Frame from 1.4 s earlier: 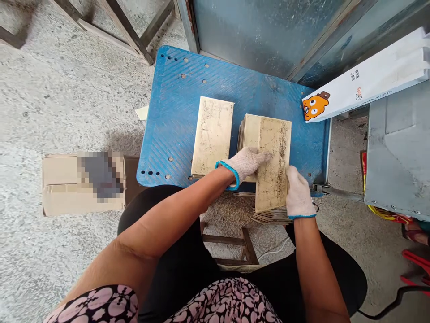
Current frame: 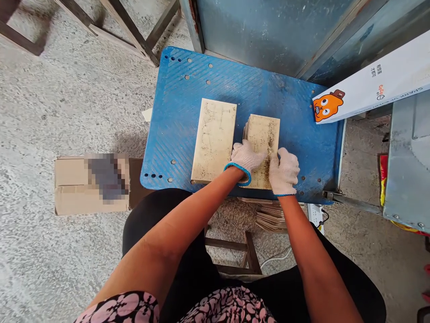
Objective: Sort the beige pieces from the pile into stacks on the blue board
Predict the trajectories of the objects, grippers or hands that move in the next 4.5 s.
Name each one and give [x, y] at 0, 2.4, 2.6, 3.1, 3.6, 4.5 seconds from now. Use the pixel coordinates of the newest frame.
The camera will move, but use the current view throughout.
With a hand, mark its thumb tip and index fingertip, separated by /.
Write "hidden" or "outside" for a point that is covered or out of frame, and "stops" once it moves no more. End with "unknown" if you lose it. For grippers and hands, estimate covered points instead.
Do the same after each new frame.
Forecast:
beige rectangular piece: hidden [283, 217] [295, 198] [275, 167] [267, 150] [262, 147]
right hand: [275, 153]/[275, 157] [318, 222]/[314, 215] [346, 188]/[344, 181] [288, 156]/[281, 151] [278, 142]/[274, 142] [290, 181]/[292, 175]

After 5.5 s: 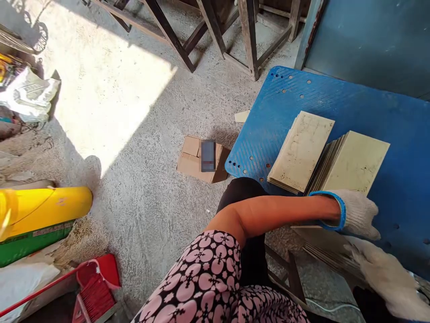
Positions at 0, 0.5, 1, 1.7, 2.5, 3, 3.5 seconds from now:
beige rectangular piece: [339, 244] [366, 227] [405, 204] [358, 175] [353, 173] stops

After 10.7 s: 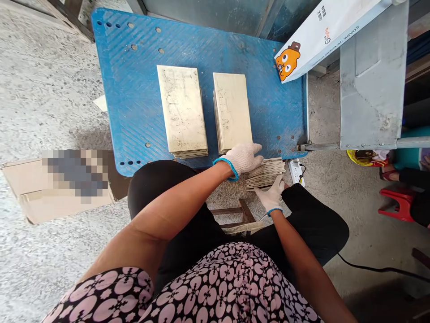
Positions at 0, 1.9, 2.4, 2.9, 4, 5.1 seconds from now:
beige rectangular piece: hidden [278, 152] [270, 135] [273, 125] [257, 117] [257, 121]
left hand: [260, 158]/[261, 153] [274, 159]/[278, 160] [270, 145]/[271, 145] [274, 152]/[265, 146] [252, 178]/[252, 172] [252, 176]/[252, 170]
right hand: [256, 187]/[280, 176] [301, 139]/[289, 141] [254, 160]/[282, 134] [265, 143]/[281, 126] [248, 129]/[267, 114] [263, 179]/[289, 170]

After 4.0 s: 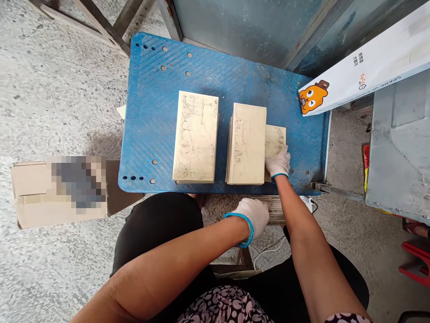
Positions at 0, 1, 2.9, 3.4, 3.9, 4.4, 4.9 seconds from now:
beige rectangular piece: hidden hidden [306, 234] [293, 201] [294, 168] [277, 151] [275, 151]
left hand: [260, 222]/[261, 212] [261, 221]/[261, 210] [278, 239]/[278, 234] [283, 211]/[274, 217] [284, 206]/[278, 197] [259, 223]/[259, 215] [258, 220]/[257, 215]
right hand: [262, 158]/[285, 145] [271, 219]/[302, 213] [301, 238]/[348, 227] [263, 220]/[304, 201] [278, 177]/[308, 164] [264, 160]/[292, 147] [261, 159]/[287, 147]

